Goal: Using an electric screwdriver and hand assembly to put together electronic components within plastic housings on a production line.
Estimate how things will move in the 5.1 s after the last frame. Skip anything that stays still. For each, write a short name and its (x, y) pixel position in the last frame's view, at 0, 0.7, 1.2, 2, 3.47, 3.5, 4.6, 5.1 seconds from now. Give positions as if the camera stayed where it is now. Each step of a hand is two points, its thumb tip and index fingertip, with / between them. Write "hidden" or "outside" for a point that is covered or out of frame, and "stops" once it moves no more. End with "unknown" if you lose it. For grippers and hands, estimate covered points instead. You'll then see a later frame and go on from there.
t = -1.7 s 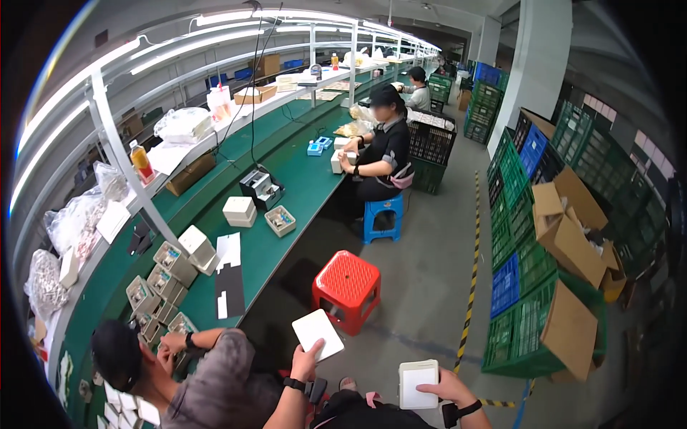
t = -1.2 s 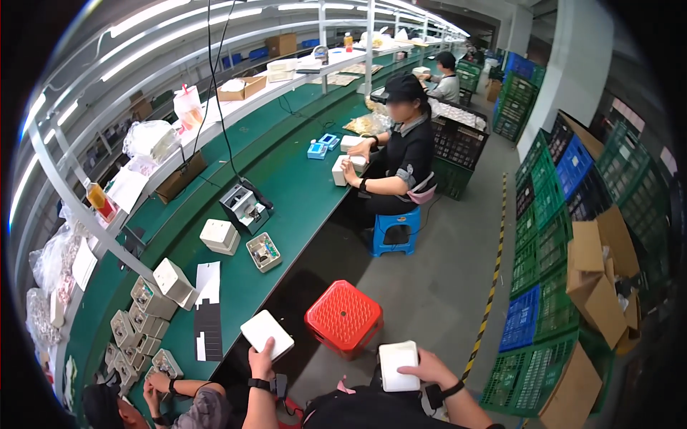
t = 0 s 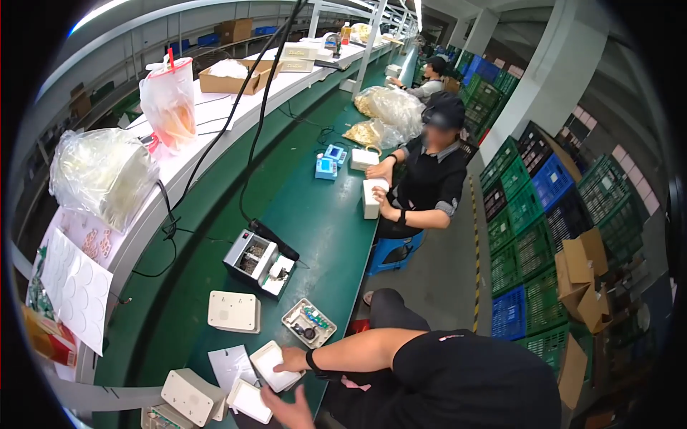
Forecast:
white panel lid with wire: (274, 366) (269, 391) (307, 367) (346, 338) (350, 348) (350, 348) (347, 350) (324, 334)
left hand: (299, 389)/(265, 385) (292, 399)/(263, 402) (333, 383)/(296, 364) (353, 348)/(329, 339) (358, 356)/(351, 352) (357, 356)/(351, 352) (355, 356)/(348, 354) (308, 325)/(298, 325)
right hand: (270, 370)/(279, 356) (330, 313)/(325, 308) (337, 336)/(327, 333) (331, 319)/(328, 324) (323, 320)/(333, 321) (324, 320)/(334, 321) (324, 323)/(334, 324) (349, 338)/(308, 325)

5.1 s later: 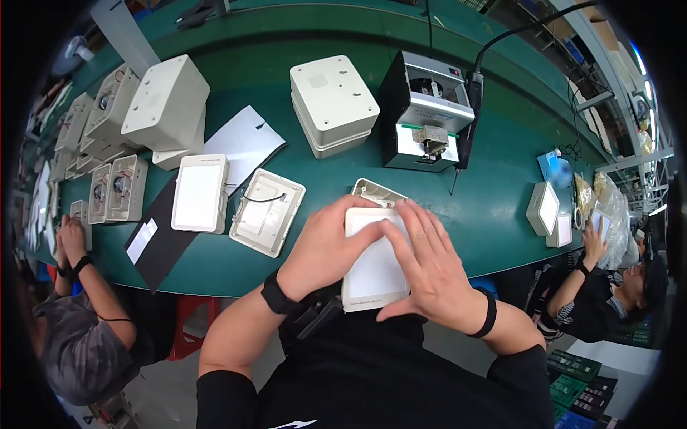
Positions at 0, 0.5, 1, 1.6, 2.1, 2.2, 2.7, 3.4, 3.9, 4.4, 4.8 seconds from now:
white panel lid with wire: (376, 260) (402, 235) (418, 217) (402, 219) (394, 216) (394, 215) (394, 214) (388, 214) (380, 227) (372, 260) (388, 242)
beige housing with electronics: (378, 214) (378, 214) (378, 214) (378, 214) (378, 214) (378, 214) (378, 214) (378, 214) (384, 213) (376, 237) (393, 223)
left hand: (380, 224)/(370, 209) (384, 285)/(387, 253) (385, 275)/(384, 243) (389, 272)/(385, 265) (394, 271)/(384, 271) (394, 272)/(385, 270) (399, 273)/(386, 267) (368, 250)/(350, 219) (369, 241)/(349, 203) (368, 262)/(347, 211) (349, 253)/(319, 200)
right hand: (382, 304)/(386, 222) (406, 300)/(411, 198) (413, 282)/(429, 180) (406, 275)/(407, 189) (402, 268)/(399, 187) (401, 267)/(399, 187) (407, 264)/(397, 184) (395, 271)/(394, 188) (400, 250)/(405, 208) (393, 273)/(396, 226) (414, 254)/(423, 214)

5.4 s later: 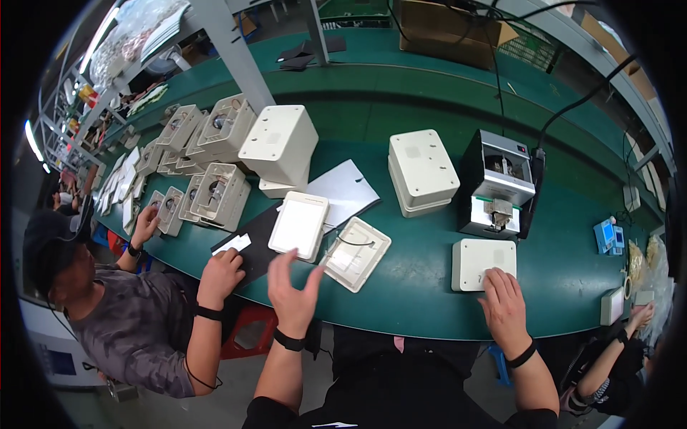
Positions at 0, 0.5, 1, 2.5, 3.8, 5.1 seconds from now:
white panel lid with wire: (355, 253) (358, 256) (354, 254) (394, 344) (347, 337) (351, 332)
beige housing with electronics: (220, 194) (220, 194) (223, 190) (403, 270) (402, 278) (400, 278)
left hand: (323, 274)/(298, 252) (364, 294)/(339, 257) (226, 209)/(219, 207) (400, 396)/(404, 320) (342, 384)/(367, 309) (349, 377)/(371, 304)
right hand: (483, 303)/(485, 279) (387, 277)/(387, 242) (372, 275)/(373, 236) (411, 370)/(422, 312) (400, 286)/(403, 274) (403, 278)/(398, 267)

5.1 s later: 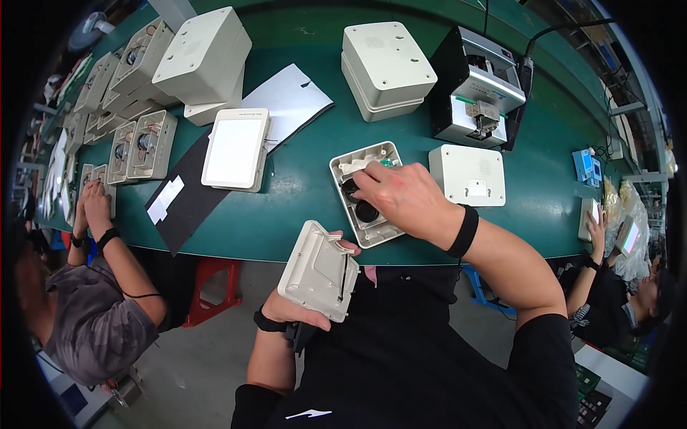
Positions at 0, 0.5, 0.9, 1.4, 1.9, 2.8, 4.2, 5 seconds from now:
white panel lid with wire: (319, 271) (320, 270) (311, 267) (311, 268) (311, 268) (310, 269) (309, 266) (297, 289)
right hand: (371, 194)/(364, 181) (363, 197)/(362, 185) (368, 202)/(371, 190) (375, 202)/(374, 195) (366, 205)/(363, 187) (364, 205)/(362, 187) (367, 201)/(360, 190) (395, 209)/(393, 176)

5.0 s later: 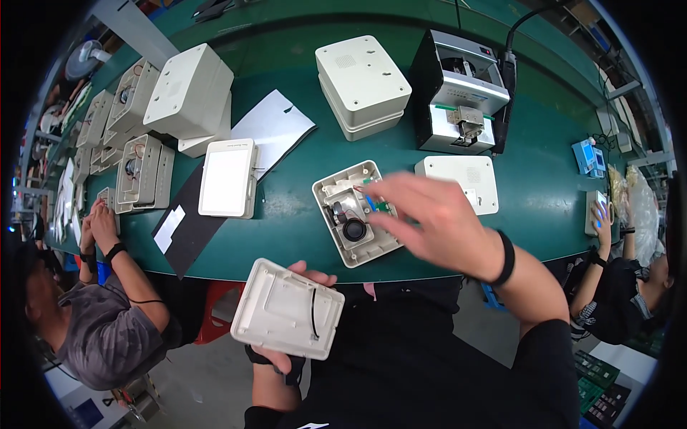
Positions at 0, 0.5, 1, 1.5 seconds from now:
white panel lid with wire: (288, 309) (352, 287) (365, 322) (392, 316)
left hand: (287, 373)/(299, 257) (359, 365)/(353, 219) (398, 348)/(362, 270) (369, 312)/(355, 301)
right hand: (377, 231)/(371, 198) (387, 281)/(385, 255) (374, 274)/(370, 268) (395, 241)/(386, 233)

